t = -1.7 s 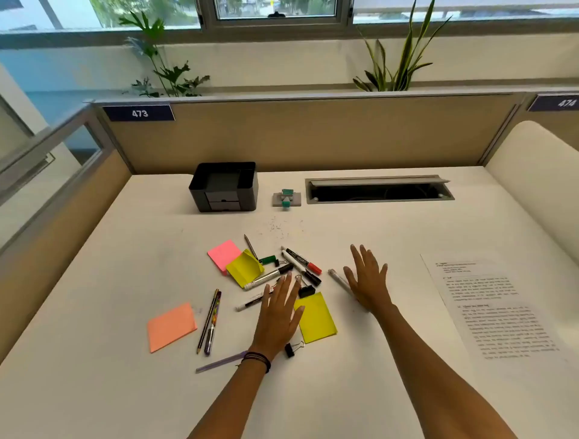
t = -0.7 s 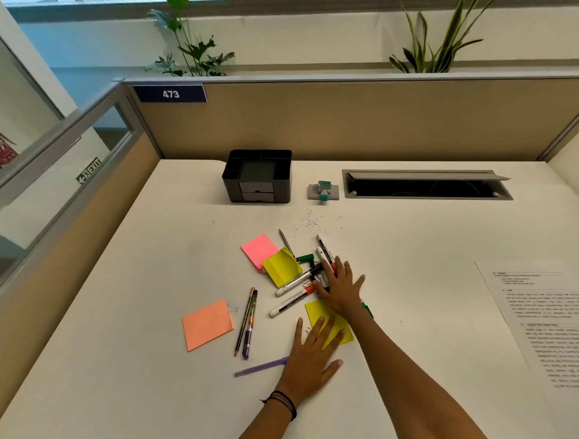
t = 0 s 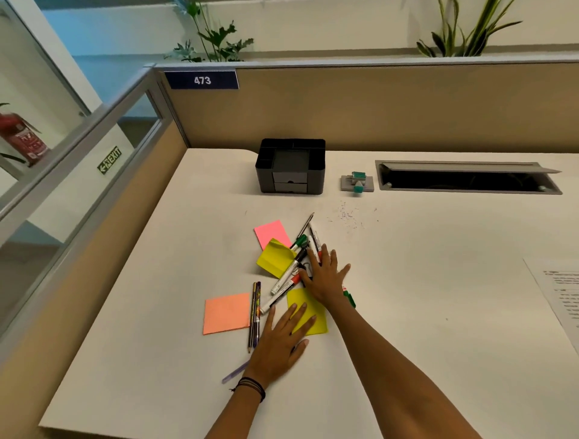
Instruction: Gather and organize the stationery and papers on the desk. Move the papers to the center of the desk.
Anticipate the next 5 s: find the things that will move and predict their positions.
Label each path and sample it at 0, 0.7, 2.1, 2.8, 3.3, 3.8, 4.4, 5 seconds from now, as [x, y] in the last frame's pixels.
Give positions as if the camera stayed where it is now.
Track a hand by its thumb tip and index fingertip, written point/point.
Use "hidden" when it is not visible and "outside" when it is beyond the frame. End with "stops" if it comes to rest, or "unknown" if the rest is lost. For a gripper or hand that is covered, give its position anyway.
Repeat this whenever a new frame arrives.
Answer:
printed paper sheet: [561, 294] [561, 294] [561, 294] outside [535, 333] [439, 331] [410, 329] [400, 332]
pink sticky note pad: [271, 234] [249, 229] stops
curled yellow sticky note pad: [275, 258] [236, 263] [231, 261] stops
flat yellow sticky note pad: [308, 311] [257, 315] stops
orange sticky note pad: [227, 313] [190, 312] [184, 311] stops
green-capped white marker: [347, 296] [301, 299] [294, 288] stops
red-capped white marker: [316, 243] [278, 245] [281, 249] stops
black-capped white marker: [312, 250] [272, 254] [277, 266] stops
black-capped white marker: [289, 271] [251, 275] [244, 273] stops
green-capped white marker: [297, 244] [262, 243] stops
red-capped white marker: [281, 292] [238, 296] stops
short striped pencil: [305, 226] [286, 220] stops
purple pen: [237, 371] [179, 384] [210, 358] stops
long dark pencil: [252, 317] [208, 321] stops
multicolored pencil: [257, 316] [215, 318] stops
left hand: [306, 342]/[313, 317] [251, 337]/[259, 317] [361, 289]/[354, 263] [359, 296]/[348, 268] [358, 299]/[351, 269] [375, 310]/[362, 272] [370, 310]/[360, 267] [366, 302]/[359, 265]
right hand: [300, 268]/[311, 246] [261, 270]/[273, 250] [545, 298]/[538, 273] [525, 303]/[527, 279] [461, 301]/[458, 275] [394, 293]/[388, 287] [388, 286]/[379, 273] [409, 287]/[403, 272]

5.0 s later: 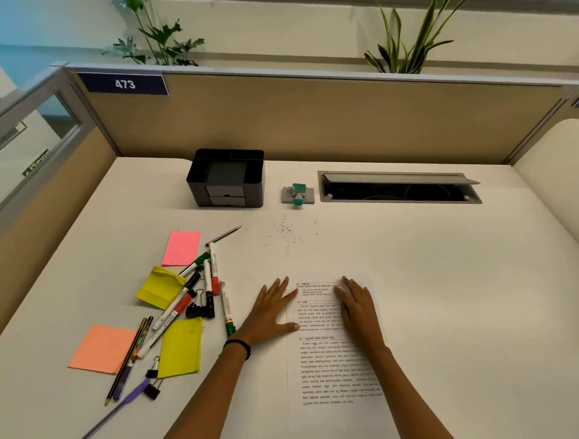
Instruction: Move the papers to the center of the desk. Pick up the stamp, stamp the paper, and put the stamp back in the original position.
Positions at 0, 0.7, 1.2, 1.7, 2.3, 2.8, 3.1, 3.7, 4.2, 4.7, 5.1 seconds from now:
printed paper sheet: [337, 348] [321, 320] [321, 320] [321, 320] [321, 320] [321, 320] [321, 320] [321, 320] [321, 320] [339, 344] [343, 349]
teal and metal stamp: [299, 195] [299, 195] [299, 190] [322, 190] [306, 191] [303, 190] [307, 191] [348, 199] [372, 210] [393, 243] [408, 273]
left hand: [300, 322]/[295, 283] [279, 211]/[276, 192] [293, 200]/[287, 181] [295, 193]/[294, 189] [296, 188]/[293, 179] [296, 189]/[292, 179] [297, 190]/[292, 180] [293, 204]/[289, 181] [298, 230]/[293, 205] [294, 280]/[293, 280] [307, 339]/[310, 310]
right hand: [343, 303]/[338, 288] [300, 216]/[308, 202] [293, 197]/[305, 187] [320, 188]/[327, 187] [302, 188]/[309, 185] [301, 189]/[305, 187] [304, 188]/[308, 188] [352, 196]/[352, 196] [382, 213]/[378, 212] [405, 243]/[402, 246] [418, 268]/[415, 272]

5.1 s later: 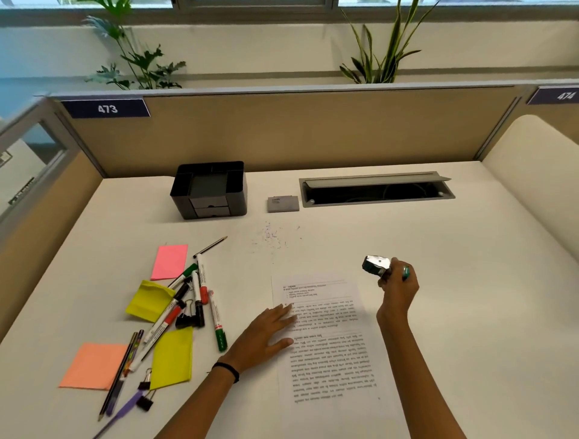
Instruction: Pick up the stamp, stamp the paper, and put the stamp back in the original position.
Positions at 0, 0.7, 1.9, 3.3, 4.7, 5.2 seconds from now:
printed paper sheet: [333, 348] [326, 333] [323, 312] stops
teal and metal stamp: [384, 267] [386, 306] [370, 353] [363, 364] [364, 374] [393, 347]
left hand: [294, 339]/[297, 311] [307, 377]/[301, 325] [308, 346]/[291, 291] stops
right hand: [392, 261]/[389, 265] [385, 294]/[390, 303] [360, 349]/[368, 345] [355, 366]/[364, 364] [360, 359]/[366, 373] [390, 338]/[398, 346]

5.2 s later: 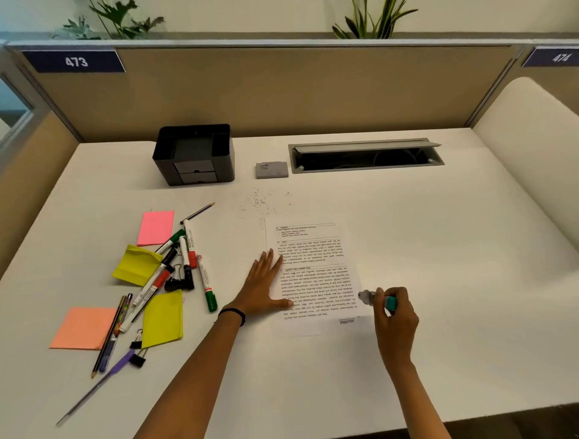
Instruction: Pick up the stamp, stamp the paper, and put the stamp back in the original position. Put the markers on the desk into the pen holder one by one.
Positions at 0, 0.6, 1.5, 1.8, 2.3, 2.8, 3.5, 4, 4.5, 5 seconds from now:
teal and metal stamp: [377, 300] [342, 252] [284, 176] [275, 164] [273, 165] stops
curled yellow sticky note pad: [138, 265] [138, 265] [138, 265] [138, 265] [138, 265] [138, 265] [138, 265] [138, 265] [130, 278] [131, 278]
green-capped white marker: [206, 284] [206, 284] [206, 284] [206, 284] [206, 284] [206, 284] [206, 284] [219, 287] [226, 274] [235, 174]
left hand: [297, 303]/[280, 252] [277, 263]/[266, 236] [246, 230]/[236, 211] [247, 228]/[232, 209] [248, 228]/[232, 209] [249, 229]/[233, 209] [229, 228]/[228, 211] [158, 231]/[159, 215] [105, 253]/[106, 243] [103, 255]/[103, 243]
right hand: [375, 294]/[382, 301] [345, 245]/[346, 254] [280, 176]/[288, 172] [270, 167]/[279, 161] [267, 170]/[278, 164] [266, 172]/[277, 166] [253, 227]/[246, 220] [200, 270]/[214, 261] [213, 272]/[220, 264] [235, 175]/[237, 176]

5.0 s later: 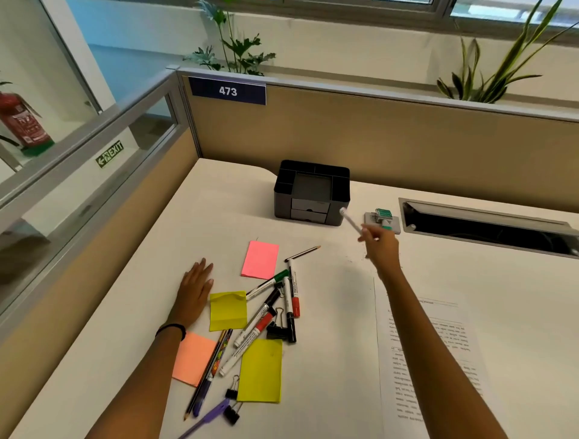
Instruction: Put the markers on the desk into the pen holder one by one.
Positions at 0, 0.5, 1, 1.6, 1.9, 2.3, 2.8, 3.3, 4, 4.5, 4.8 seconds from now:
green-capped white marker: [356, 225] [351, 193] [347, 191] [344, 187] stops
red-capped white marker: [294, 290] [294, 290] [294, 290] [294, 283] [291, 287] [333, 208] [340, 194] stops
black-capped white marker: [289, 310] [289, 310] [289, 310] [289, 310] [289, 310] [289, 310] [289, 310] [289, 310] [296, 300] [329, 228] [353, 177]
right hand: [364, 230]/[362, 229] [355, 189]/[360, 189] [346, 191]/[349, 183] [286, 301]/[300, 296] [284, 300]/[299, 304] [340, 220]/[338, 227] [343, 201]/[345, 187] [341, 204]/[339, 186] [298, 313]/[305, 305] [340, 231]/[338, 231] [361, 179]/[363, 177]

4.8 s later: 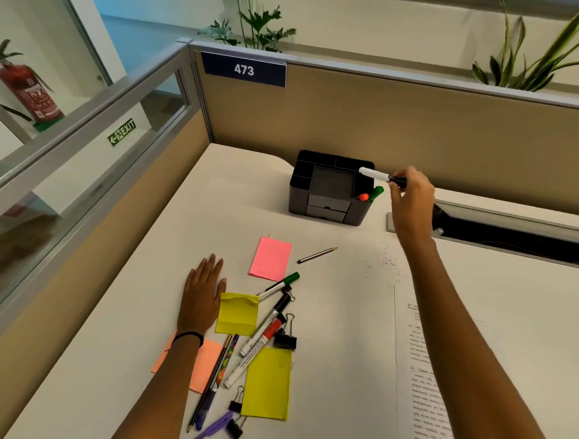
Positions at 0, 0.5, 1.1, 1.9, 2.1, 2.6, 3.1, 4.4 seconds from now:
black-capped white marker: [383, 177] [362, 188] [365, 191] stops
black-capped white marker: [266, 324] [266, 324] [266, 324] [273, 315] [299, 289] [381, 175] [366, 181] [366, 184]
green-capped white marker: [280, 286] [280, 286] [280, 286] [280, 286] [280, 286] [280, 286] [280, 286] [334, 204]
right hand: [392, 179]/[394, 177] [367, 193]/[367, 178] [341, 235]/[332, 225] [299, 303]/[292, 293] [318, 283]/[313, 273] [391, 172]/[395, 168] [368, 173]/[374, 171] [359, 209]/[356, 201]

